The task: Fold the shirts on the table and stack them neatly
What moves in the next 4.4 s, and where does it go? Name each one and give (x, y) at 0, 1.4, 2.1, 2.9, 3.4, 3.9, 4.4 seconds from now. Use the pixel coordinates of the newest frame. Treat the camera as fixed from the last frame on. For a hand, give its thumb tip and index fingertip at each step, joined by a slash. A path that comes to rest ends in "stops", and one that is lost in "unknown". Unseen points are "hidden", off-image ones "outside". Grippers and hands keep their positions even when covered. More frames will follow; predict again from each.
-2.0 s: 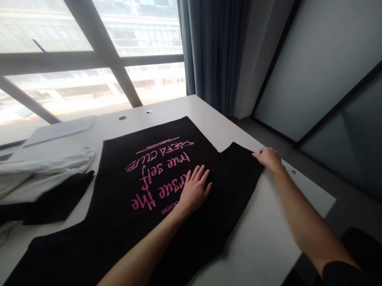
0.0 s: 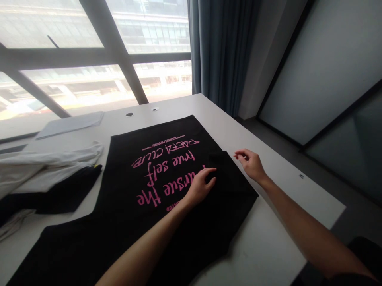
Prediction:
left hand: (214, 178)/(217, 170) (211, 181)/(219, 170) (209, 179)/(213, 172) (212, 181)/(219, 174) (217, 177)/(221, 169) (213, 155)/(211, 155) (204, 161)/(205, 155)
right hand: (237, 154)/(233, 154) (231, 142)/(228, 143) (221, 155)/(219, 154) (226, 146)/(221, 144) (225, 146)/(220, 146) (222, 152)/(218, 148) (221, 153)/(218, 151)

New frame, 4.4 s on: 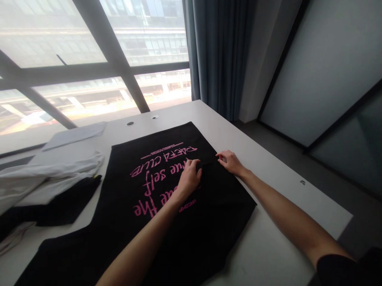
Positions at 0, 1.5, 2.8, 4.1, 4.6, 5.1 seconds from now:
left hand: (201, 169)/(203, 163) (216, 197)/(221, 185) (224, 204)/(225, 187) unknown
right hand: (219, 160)/(216, 157) (217, 164)/(214, 154) (218, 163)/(213, 153) (217, 162)/(213, 153) (216, 161)/(211, 149) (214, 168)/(206, 158)

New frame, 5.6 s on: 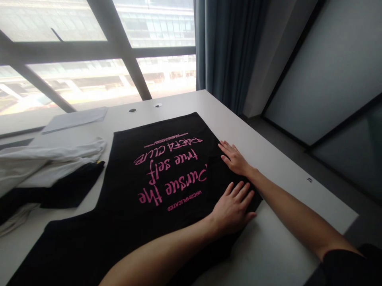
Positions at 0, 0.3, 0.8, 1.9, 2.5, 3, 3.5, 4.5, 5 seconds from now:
left hand: (257, 216)/(255, 193) (256, 214)/(255, 193) (259, 218)/(256, 193) (220, 173)/(214, 159) stops
right hand: (221, 157)/(216, 146) (222, 157)/(217, 146) (222, 157)/(218, 148) (231, 147)/(229, 138) (227, 151)/(225, 143) (225, 151)/(224, 145) stops

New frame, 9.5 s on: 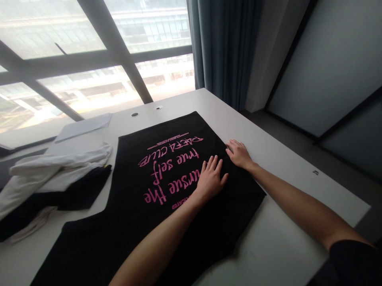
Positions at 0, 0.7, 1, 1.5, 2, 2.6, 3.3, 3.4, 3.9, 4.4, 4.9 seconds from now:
black T-shirt with pink lettering: (174, 180) (174, 180) (174, 180) (174, 180) (174, 180) (174, 180) (174, 180) (174, 180) (174, 180) (177, 184) (163, 194)
right hand: (227, 149)/(225, 144) (227, 146)/(225, 143) (227, 147)/(225, 143) (229, 146)/(226, 141) (228, 147)/(226, 141) (227, 148)/(226, 141) (228, 148)/(226, 142) (228, 148)/(226, 142) (228, 149)/(227, 144) (211, 155)/(208, 146) (113, 213)/(111, 213)

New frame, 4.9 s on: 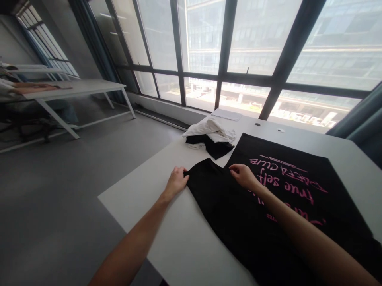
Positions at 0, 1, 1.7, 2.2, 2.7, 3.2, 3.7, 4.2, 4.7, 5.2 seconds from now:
black T-shirt with pink lettering: (278, 195) (279, 194) (283, 197) (284, 199) (283, 199) (289, 202) (290, 196) (288, 198) stops
left hand: (187, 176)/(187, 174) (209, 176)/(210, 171) (255, 209)/(255, 205) (241, 179)/(241, 179) (226, 168)/(225, 168) (237, 185)/(238, 174) (238, 186)/(238, 173) (240, 189)/(240, 175) (237, 182)/(235, 169) (235, 183)/(236, 171)
right hand: (231, 171)/(228, 169) (226, 156)/(220, 156) (244, 170)/(239, 170) (241, 172)/(239, 169) (242, 171)/(239, 167) (246, 185)/(239, 177) (276, 203)/(271, 193) (340, 222)/(352, 216) (337, 227)/(351, 224) outside

